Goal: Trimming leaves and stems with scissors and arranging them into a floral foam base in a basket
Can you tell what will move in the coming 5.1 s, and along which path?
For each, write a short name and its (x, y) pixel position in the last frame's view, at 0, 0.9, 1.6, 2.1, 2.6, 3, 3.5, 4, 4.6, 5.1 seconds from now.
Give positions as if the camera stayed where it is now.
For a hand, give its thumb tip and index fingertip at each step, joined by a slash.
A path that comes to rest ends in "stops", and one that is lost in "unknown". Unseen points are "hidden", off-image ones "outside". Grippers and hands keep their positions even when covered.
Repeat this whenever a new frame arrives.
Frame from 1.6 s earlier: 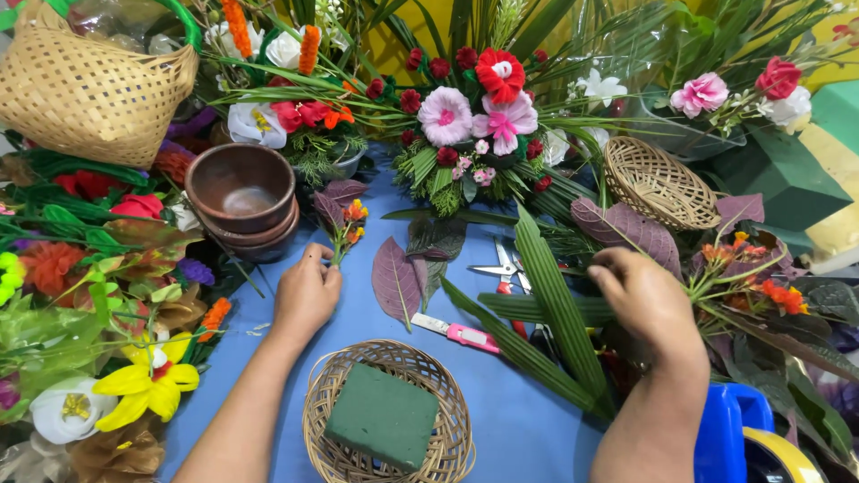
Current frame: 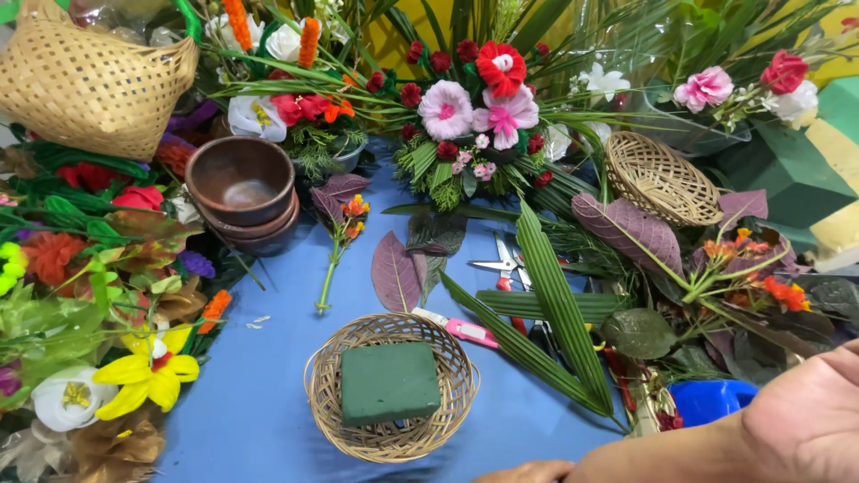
orange flower stem with leaves: (705, 268) (714, 274) (734, 263) (823, 251) (600, 234) (464, 253) (389, 202) (356, 184) (343, 203) (344, 197)
pink utility knife: (460, 329) (460, 329) (460, 329) (460, 329) (460, 329) (460, 329) (460, 329) (437, 317) (442, 269) (408, 267)
loose purple-backed green leaf: (395, 274) (395, 274) (395, 274) (395, 274) (395, 274) (395, 274) (395, 274) (395, 274) (422, 268) (411, 268)

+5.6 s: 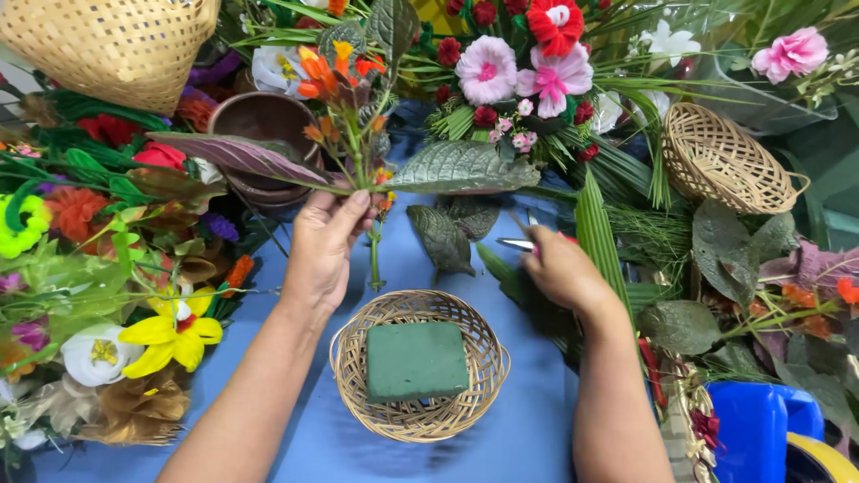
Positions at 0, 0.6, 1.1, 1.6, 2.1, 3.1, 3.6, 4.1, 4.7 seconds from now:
orange flower stem with leaves: (354, 137) (365, 135) (375, 140) (379, 141) (374, 140) (364, 136) (372, 149) (377, 172) (384, 179)
red-handled scissors: (540, 247) (540, 247) (540, 247) (550, 247) (564, 221) (578, 231) (619, 200) (495, 260) (473, 271)
pink utility knife: (532, 244) (491, 290) stops
left hand: (368, 193)/(366, 183) (375, 194)/(374, 182) (386, 202)/(384, 194) (388, 205)/(388, 196) (386, 202)/(385, 196) (379, 199)/(377, 190) (385, 213)/(393, 198) (402, 229)/(409, 211) (413, 230)/(418, 216)
right hand: (525, 257)/(524, 233) (559, 254)/(564, 248) (524, 276)/(566, 227) (540, 263)/(568, 230) (560, 240)/(573, 199) (590, 232)/(587, 239) (641, 207)/(620, 209) (510, 243)/(477, 250) (485, 264)/(491, 296)

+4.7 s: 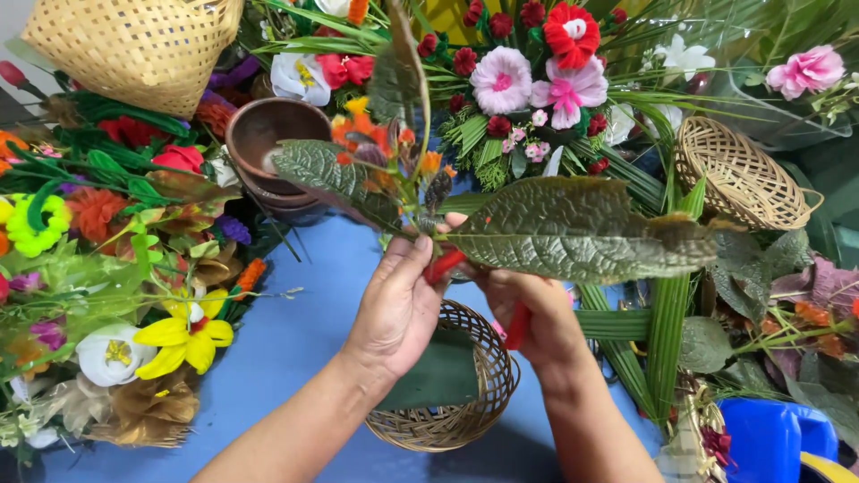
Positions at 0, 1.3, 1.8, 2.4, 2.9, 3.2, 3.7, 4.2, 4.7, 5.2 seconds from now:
orange flower stem with leaves: (403, 185) (403, 177) (411, 190) (388, 176) (380, 176) (397, 205) (411, 220) (407, 209) (414, 216) (421, 213)
red-handled scissors: (490, 279) (536, 287) (530, 287) (576, 278) (543, 297) (499, 292) (477, 294) stops
left hand: (429, 236)/(434, 222) (433, 234)/(426, 222) (441, 241)/(425, 213) (410, 219)/(399, 200) (423, 225)/(408, 206) (444, 249)/(428, 226) (455, 260)/(445, 248) (460, 262)/(448, 243) (455, 265)/(444, 249) (462, 263)/(447, 250)
right hand: (498, 272)/(503, 304) (527, 311)/(521, 281) (516, 312)/(514, 295) (563, 299)/(562, 298) (525, 325)/(514, 308) (485, 311)/(493, 315) (460, 309)/(468, 342) (460, 306)/(466, 319) (454, 308)/(458, 329) (456, 303)/(457, 326)

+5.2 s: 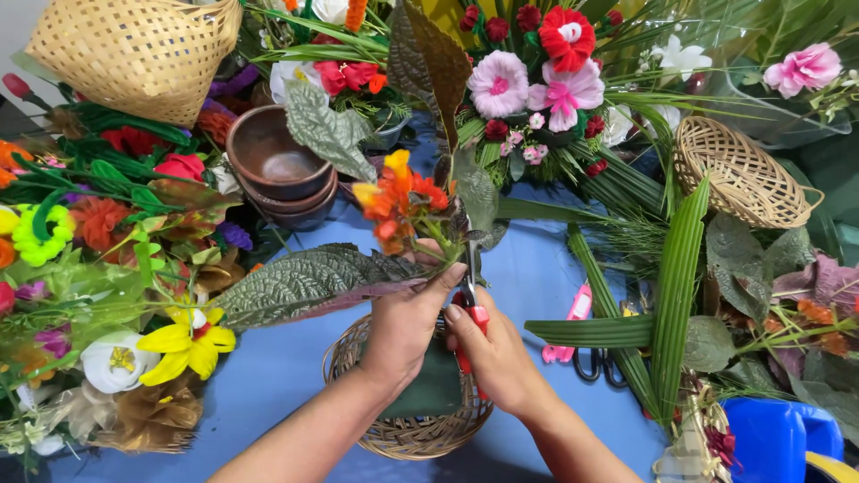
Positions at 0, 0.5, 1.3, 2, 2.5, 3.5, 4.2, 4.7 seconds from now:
orange flower stem with leaves: (416, 217) (378, 190) (389, 190) (422, 194) (418, 205) (417, 214) (420, 217) (414, 205)
red-handled scissors: (470, 298) (526, 264) (471, 296) (475, 288) (477, 295) (467, 300) (468, 300) (492, 288)
left hand: (458, 267)/(443, 254) (418, 238)/(406, 228) (430, 260)/(402, 242) (443, 252)/(433, 246) (450, 256)/(432, 241) (455, 271)/(447, 257) (457, 270)/(452, 257) (439, 259)/(432, 245)
right hand: (452, 306)/(454, 329) (509, 266)/(496, 272) (450, 316)/(464, 292) (456, 300)/(464, 287) (462, 313)/(468, 307) (453, 317)/(452, 313) (451, 313)/(446, 310) (477, 295)/(464, 294)

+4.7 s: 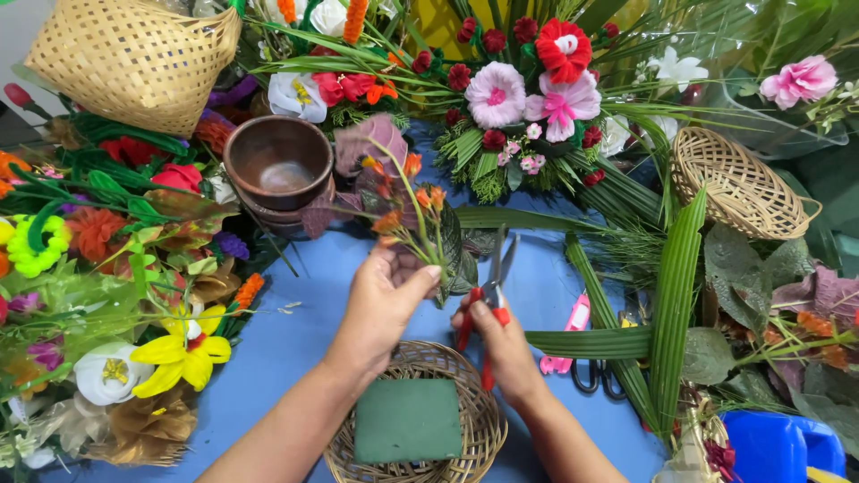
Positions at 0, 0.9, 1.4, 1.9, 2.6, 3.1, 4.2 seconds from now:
orange flower stem with leaves: (413, 215) (442, 232) (424, 210) (448, 220) (440, 211) (435, 202) (451, 221)
red-handled scissors: (491, 298) (509, 279) (483, 298) (487, 295) (499, 286) (490, 294) (471, 304)
left hand: (439, 269)/(431, 254) (400, 258)/(400, 236) (409, 264)/(412, 256) (436, 281)/(428, 269) (446, 279)/(433, 249) (439, 271)/(427, 246) (451, 280)/(461, 266)
right hand: (476, 305)/(464, 304) (498, 284)/(462, 288) (479, 314)/(449, 311) (479, 306)/(453, 304) (490, 297)/(462, 291) (489, 309)/(455, 296) (464, 316)/(452, 326)

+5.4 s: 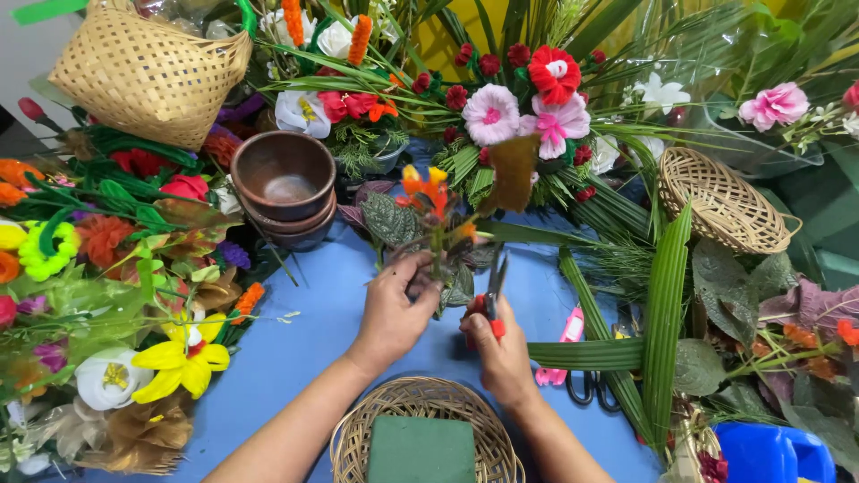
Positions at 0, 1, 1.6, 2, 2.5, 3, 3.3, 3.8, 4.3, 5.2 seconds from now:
orange flower stem with leaves: (436, 217) (447, 235) (462, 244) (460, 246) (432, 226) (400, 216) (411, 203) (438, 228) (447, 236) (390, 196)
red-handled scissors: (489, 309) (469, 312) (475, 308) (474, 310) (500, 298) (498, 302) (488, 317) (495, 325) stops
left hand: (438, 284)/(437, 260) (434, 284)/(436, 260) (443, 294)/(449, 270) (441, 296)/(447, 270) (433, 289)/(435, 269) (427, 272)/(422, 249) (415, 272)/(426, 242) (417, 297)/(447, 267) (415, 301)/(442, 281) (387, 270)/(382, 241)
right hand: (475, 315)/(470, 311) (460, 323)/(454, 335) (463, 316)/(463, 334) (463, 316)/(462, 342) (493, 303)/(467, 311) (481, 321)/(515, 299) (465, 351)/(506, 305) (479, 312)/(487, 275) (447, 294)/(446, 288) (405, 355)/(394, 330)

